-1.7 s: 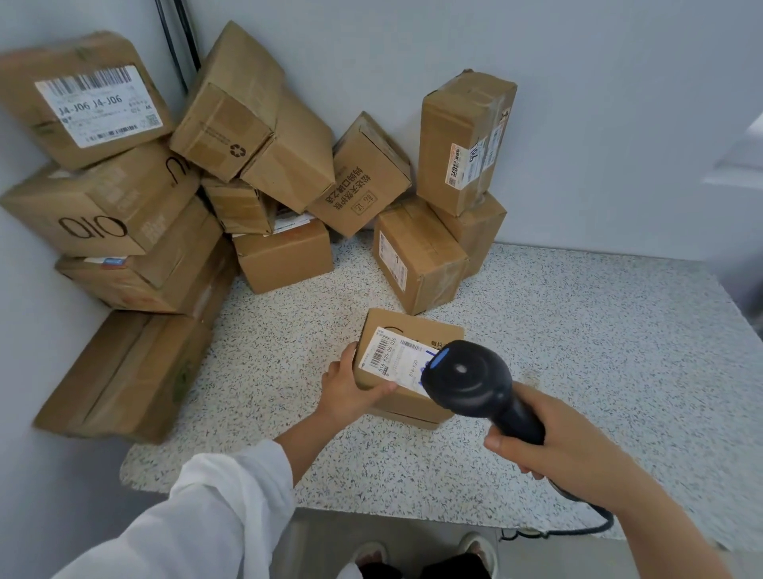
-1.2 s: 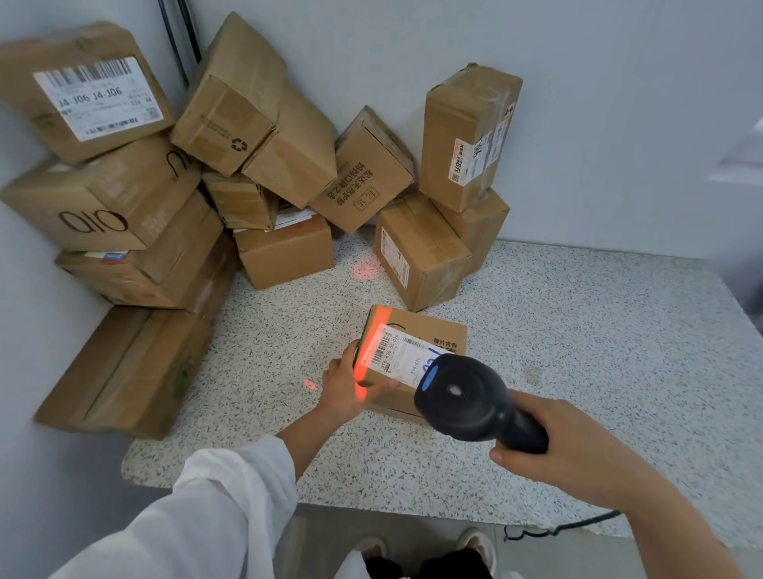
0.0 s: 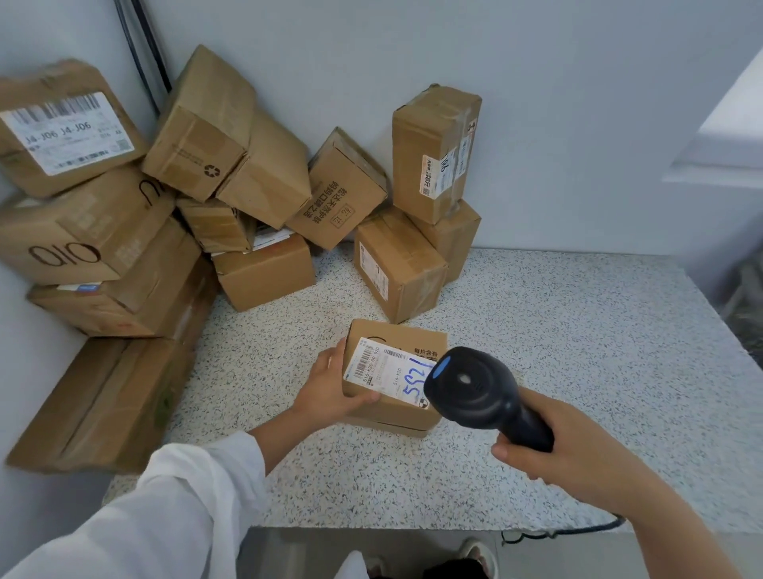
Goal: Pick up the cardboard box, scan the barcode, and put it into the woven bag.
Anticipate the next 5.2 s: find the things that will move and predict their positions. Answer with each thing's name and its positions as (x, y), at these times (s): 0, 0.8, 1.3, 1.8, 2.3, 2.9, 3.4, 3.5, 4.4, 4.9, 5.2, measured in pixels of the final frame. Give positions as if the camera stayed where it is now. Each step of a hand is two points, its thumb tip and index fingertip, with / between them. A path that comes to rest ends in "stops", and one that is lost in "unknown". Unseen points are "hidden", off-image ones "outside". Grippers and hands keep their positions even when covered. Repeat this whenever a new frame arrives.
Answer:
black barcode scanner: (482, 396) (538, 386) (675, 406) outside outside outside outside outside outside outside outside
cardboard box marked 5921 in blue: (395, 375) (392, 384) (441, 351) (622, 362) outside outside outside outside outside outside outside
left hand: (380, 393)/(342, 332) (368, 407)/(401, 327) (457, 394)/(447, 308) outside/(701, 333) outside outside outside outside outside outside outside
right hand: (487, 447)/(496, 433) (533, 435)/(544, 423) (658, 460)/(672, 451) outside outside outside outside outside outside outside outside

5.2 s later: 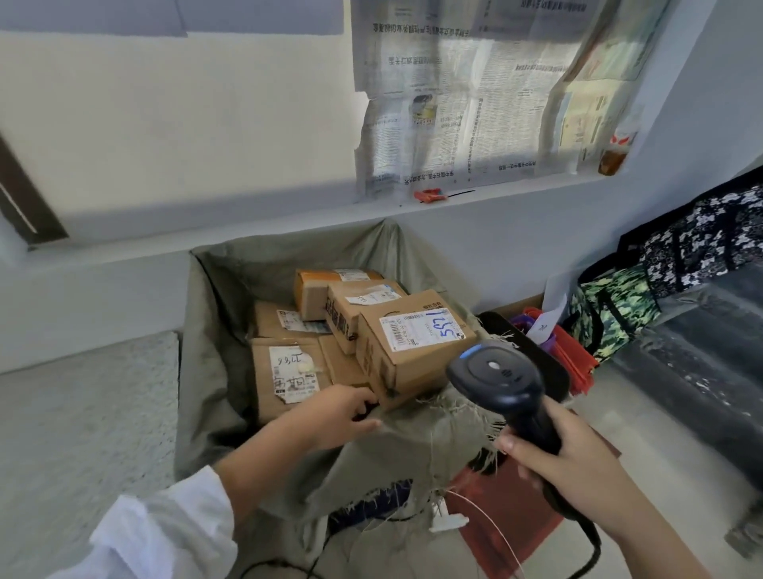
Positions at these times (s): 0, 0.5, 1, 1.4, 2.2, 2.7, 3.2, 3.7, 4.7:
black barcode scanner: (505, 387) (360, 407) outside outside outside outside outside outside outside
left hand: (383, 419)/(379, 396) (196, 457)/(206, 450) outside unknown
right hand: (495, 439)/(502, 426) (353, 474)/(360, 458) outside outside outside outside outside outside outside

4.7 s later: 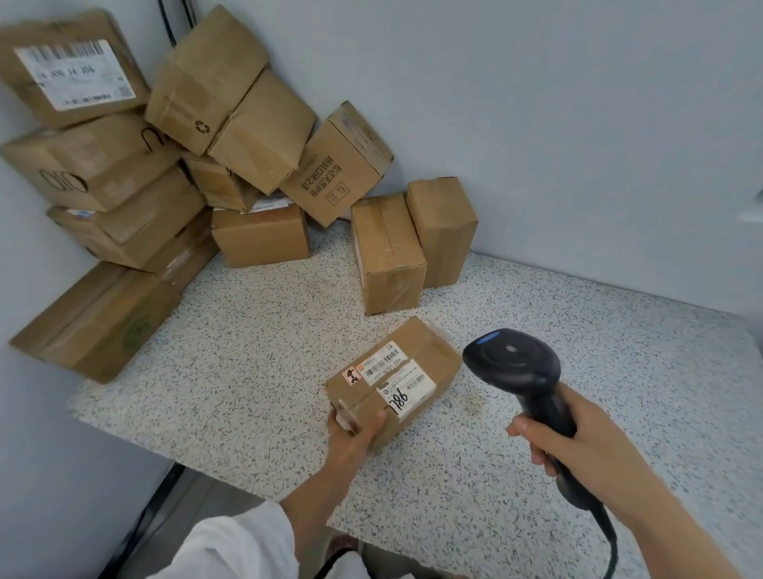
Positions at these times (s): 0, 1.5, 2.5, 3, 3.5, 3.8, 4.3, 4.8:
black barcode scanner: (521, 371) (511, 427) (527, 412) (707, 570) hidden hidden hidden hidden
long cardboard box marked 786: (395, 381) (409, 374) (412, 370) (513, 404) outside outside outside outside
left hand: (386, 412)/(338, 404) (405, 430)/(353, 357) (412, 422)/(366, 353) (489, 463)/(470, 357) outside outside outside outside
right hand: (506, 421)/(513, 414) (509, 486)/(522, 476) (509, 469)/(525, 455) outside unknown

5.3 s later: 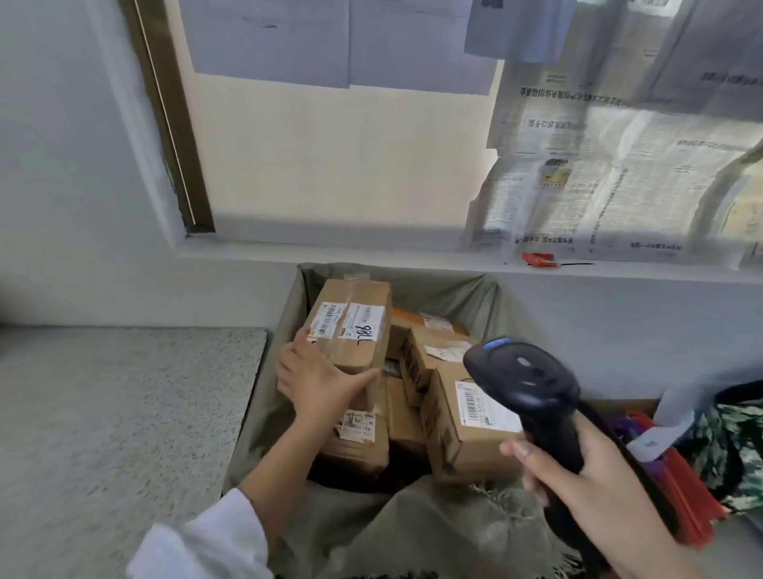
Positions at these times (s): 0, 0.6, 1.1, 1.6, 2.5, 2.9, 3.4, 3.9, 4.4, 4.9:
black barcode scanner: (531, 389) (509, 352) (524, 369) (537, 417) (28, 530) outside outside outside outside outside
left hand: (376, 367)/(300, 327) (369, 345)/(324, 316) (364, 342)/(319, 308) (370, 386)/(349, 350) outside outside outside outside outside outside
right hand: (505, 440)/(513, 428) (491, 399)/(496, 390) (505, 411)/(513, 401) (522, 469)/(527, 454) outside outside outside outside outside outside

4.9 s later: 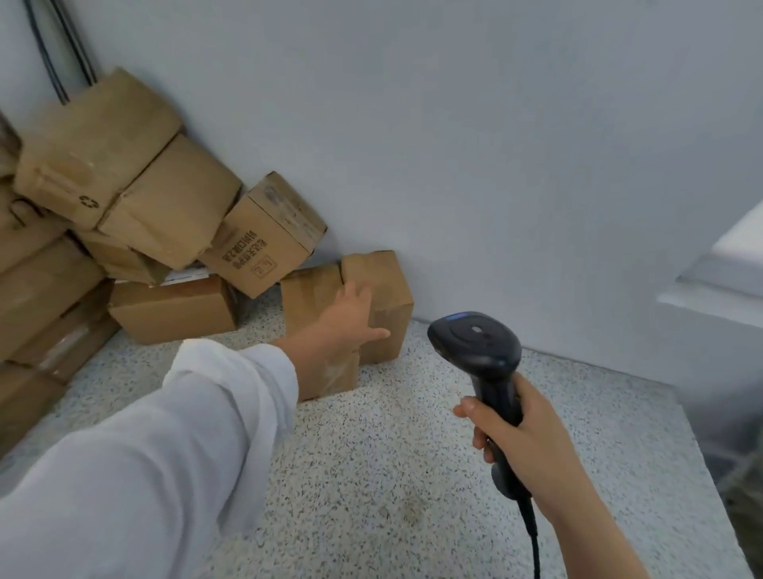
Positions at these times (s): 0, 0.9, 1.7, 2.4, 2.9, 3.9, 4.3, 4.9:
black barcode scanner: (482, 353) (515, 358) (509, 490) (519, 540) (548, 547) (512, 514) (501, 519) (503, 559)
plain cardboard box with white label: (380, 303) (394, 353) (348, 479) (370, 494) (361, 510) (325, 501) (312, 497) (371, 494)
left hand: (389, 329)/(367, 281) (429, 352)/(409, 293) (317, 504)/(285, 424) outside/(363, 466) (375, 576)/(358, 480) (339, 557)/(320, 460) (303, 533)/(294, 478) (377, 570)/(332, 482)
right hand: (458, 399)/(467, 394) (492, 394)/(499, 390) (478, 541)/(488, 535) outside outside outside/(500, 558) outside/(489, 564) outside

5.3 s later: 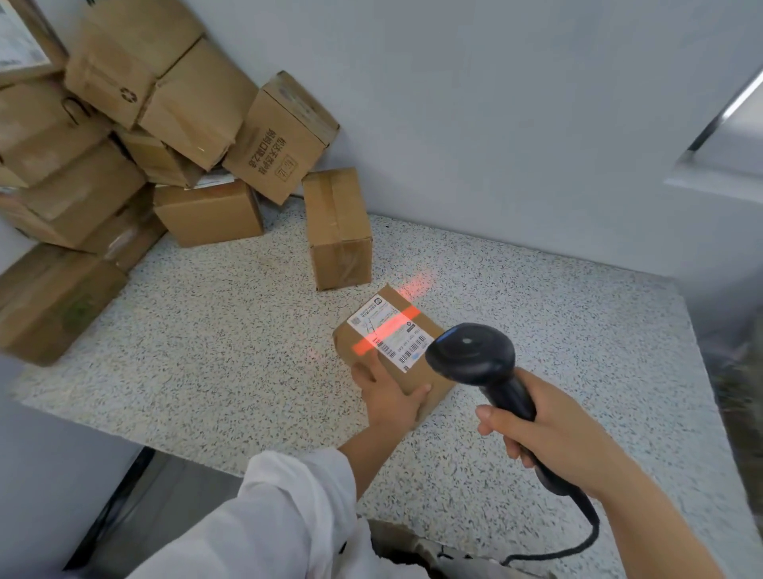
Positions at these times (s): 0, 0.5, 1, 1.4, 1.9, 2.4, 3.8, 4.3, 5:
black barcode scanner: (480, 362) (521, 391) (539, 374) (587, 378) (706, 524) outside hidden outside outside
plain cardboard box with white label: (393, 351) (405, 351) (414, 371) (435, 392) (453, 405) outside outside outside outside
left hand: (425, 386)/(369, 345) (411, 378)/(365, 310) (374, 364)/(355, 344) (423, 448)/(424, 347) (421, 457)/(441, 356) outside/(758, 491) outside outside outside
right hand: (476, 408)/(479, 398) (516, 443)/(524, 431) (530, 426)/(540, 416) (563, 430)/(576, 426) (635, 548)/(650, 551) outside unknown

